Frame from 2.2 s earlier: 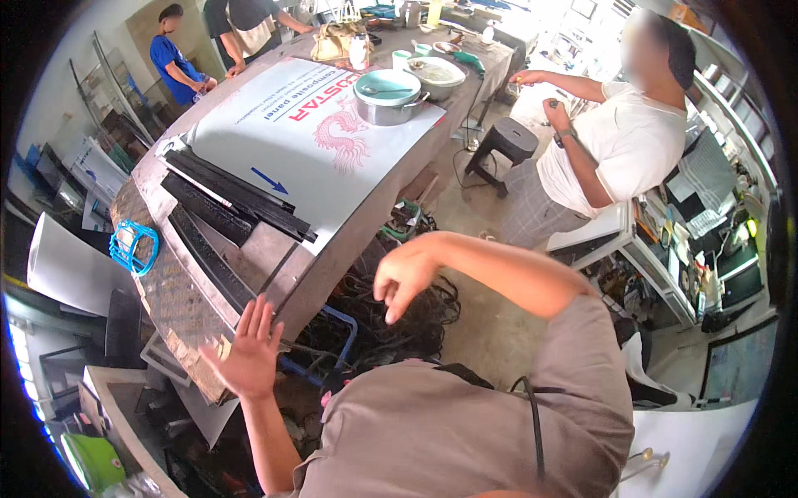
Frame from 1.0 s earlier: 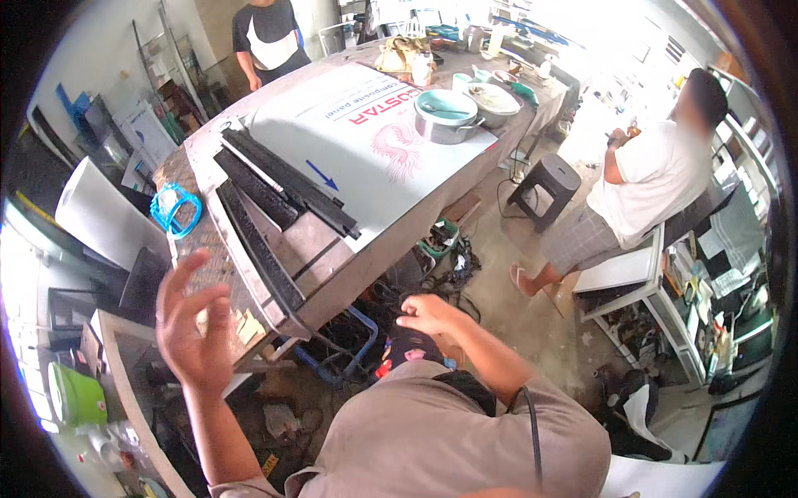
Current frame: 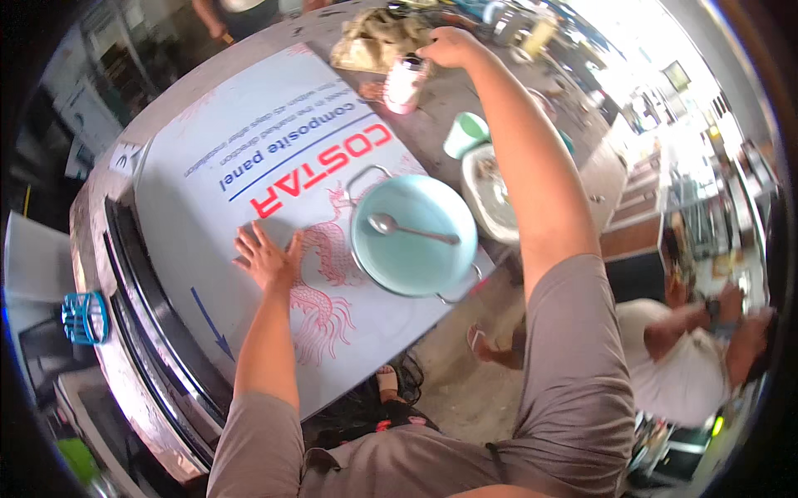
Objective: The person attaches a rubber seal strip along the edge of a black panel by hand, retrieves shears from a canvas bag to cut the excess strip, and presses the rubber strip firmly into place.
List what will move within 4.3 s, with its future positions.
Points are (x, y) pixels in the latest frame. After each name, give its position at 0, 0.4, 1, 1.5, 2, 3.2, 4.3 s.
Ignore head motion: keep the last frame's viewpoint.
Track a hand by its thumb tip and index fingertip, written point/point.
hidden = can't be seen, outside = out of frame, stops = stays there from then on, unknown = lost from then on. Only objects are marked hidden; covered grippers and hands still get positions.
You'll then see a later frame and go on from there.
tan canvas tool bag: (374, 41) (374, 41) (343, 35) (221, 178) (203, 203) (225, 202) (212, 212)
left hand: (300, 237)/(251, 227) (308, 241)/(258, 226) (306, 243)/(257, 231) (309, 240)/(266, 232) (311, 237)/(276, 230) (200, 267)/(204, 238) (185, 283)/(182, 266)
right hand: (415, 56)/(430, 39) (369, 31)/(390, 1) outside (317, 198)/(300, 197) (191, 197)/(229, 186) (287, 186)/(279, 182) (260, 170)/(259, 166)

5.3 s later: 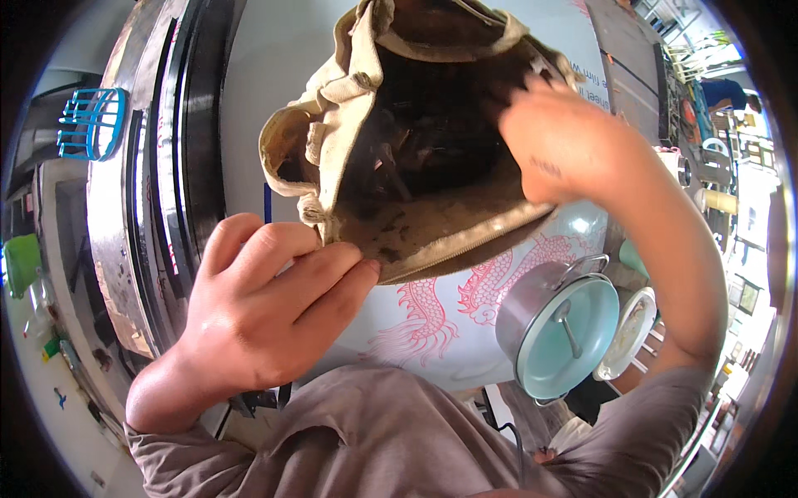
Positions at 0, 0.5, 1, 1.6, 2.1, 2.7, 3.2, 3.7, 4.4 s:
tan canvas tool bag: (418, 137) (415, 164) (414, 141) (400, 106) stops
blue-handled shears: hidden hidden hidden hidden (639, 106) (239, 458) (201, 407) (201, 392) (197, 397)
left hand: (331, 297)/(357, 268) (337, 301)/(353, 271) (358, 308)/(328, 255) (382, 279)/(330, 233) (406, 274)/(342, 218) (187, 381)/(175, 374) (191, 377)/(198, 372) (187, 378)/(192, 371) (184, 379)/(188, 371)
right hand: (542, 154)/(518, 122) (552, 207)/(560, 195) (518, 102)/(520, 98) (458, 54)/(454, 57) (701, 147)/(696, 126) (269, 493)/(279, 471) (216, 433)/(237, 424) (213, 416)/(238, 401) (214, 413)/(230, 412)

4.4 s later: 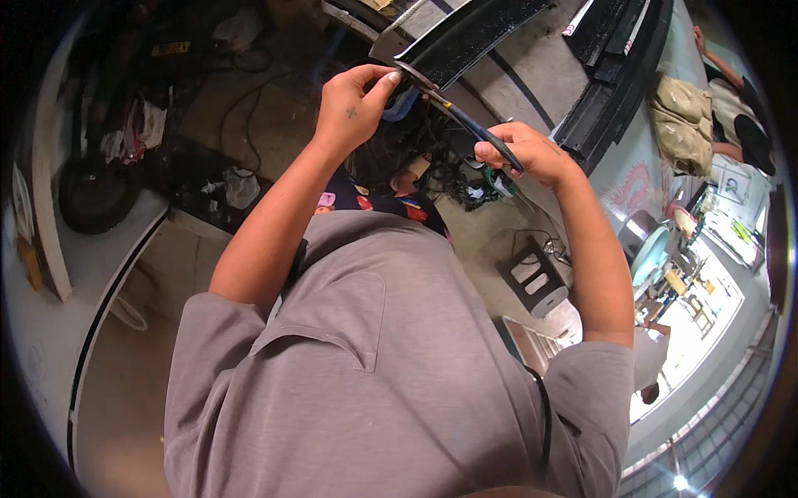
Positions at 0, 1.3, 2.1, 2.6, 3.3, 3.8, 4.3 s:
blue-handled shears: (454, 111) (456, 110) (526, 109) stops
long black panel: (471, 35) (471, 35) (471, 35) (474, 39) (469, 52) stops
left hand: (396, 75)/(392, 74) (393, 74)/(386, 74) (392, 20)/(382, 16) (445, 36)/(436, 21) (447, 38)/(442, 28) (451, 44)/(446, 34) (451, 46)/(447, 33)
right hand: (474, 150)/(491, 162) (471, 149)/(496, 165) (512, 147)/(526, 156) (425, 98)/(446, 76) (418, 92)/(434, 78) (420, 92)/(432, 82) (428, 89)/(440, 80)

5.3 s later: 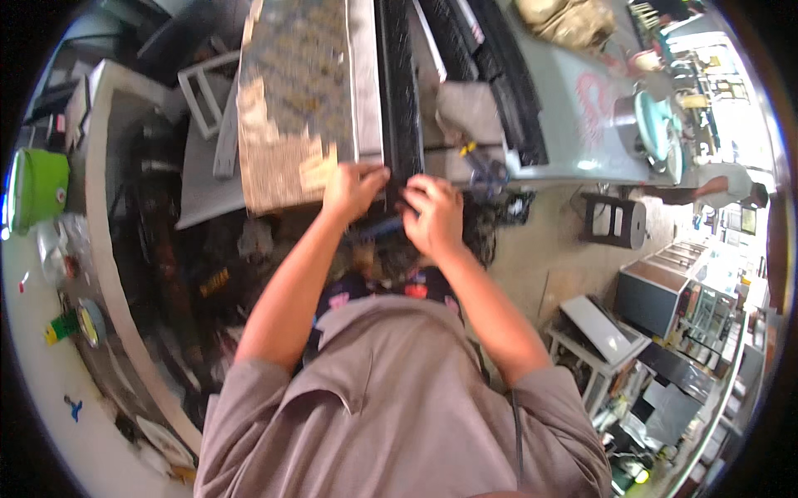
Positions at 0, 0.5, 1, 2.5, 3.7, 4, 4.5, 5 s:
long black panel: (398, 93) (395, 77) (396, 75) (399, 60) (581, 121) (597, 82) (593, 129) (593, 129)
long black panel: (446, 40) (446, 40) (446, 40) (446, 40) (446, 40) (446, 40) (436, 20) (425, 1)
black rubber seal strip: hidden hidden hidden hidden hidden (380, 231) (423, 194) (570, 364)
left hand: (383, 172)/(376, 168) (385, 173)/(376, 166) (383, 172)/(376, 167) (362, 246)/(356, 246) (405, 286)/(396, 281) (391, 232)/(402, 201) (410, 150)/(416, 145) (459, 61)/(425, 46)
right hand: (408, 205)/(406, 195) (402, 204)/(402, 192) (402, 201)/(402, 189) (387, 145)/(430, 124) (573, 172)/(589, 180) (572, 113)/(594, 115) (427, 226)/(405, 228) (630, 402)/(614, 394)

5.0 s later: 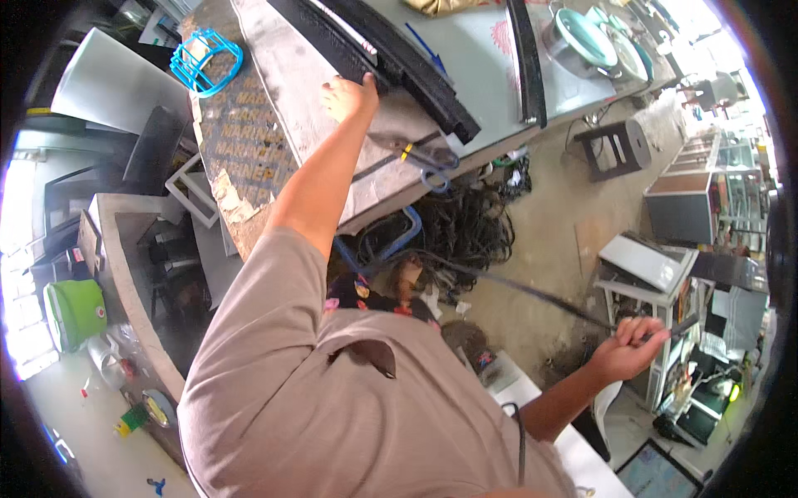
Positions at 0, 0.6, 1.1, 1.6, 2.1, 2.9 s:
long black panel: (327, 37) (310, 146) (245, 235) (146, 254) (235, 166) (254, 182)
black rubber seal strip: (586, 315) (499, 262) (361, 203) (347, 197) (359, 190) (344, 235)
left hand: (370, 79)/(337, 80) (307, 161)/(313, 155) (264, 250)/(271, 231) (121, 242)/(131, 214) (222, 155)/(193, 115) (346, 158)/(332, 173)
right hand: (667, 332)/(646, 330) (490, 275)/(481, 264) (340, 218)/(348, 210) (337, 218)/(350, 163) (366, 206)/(379, 193) (354, 243)/(355, 225)

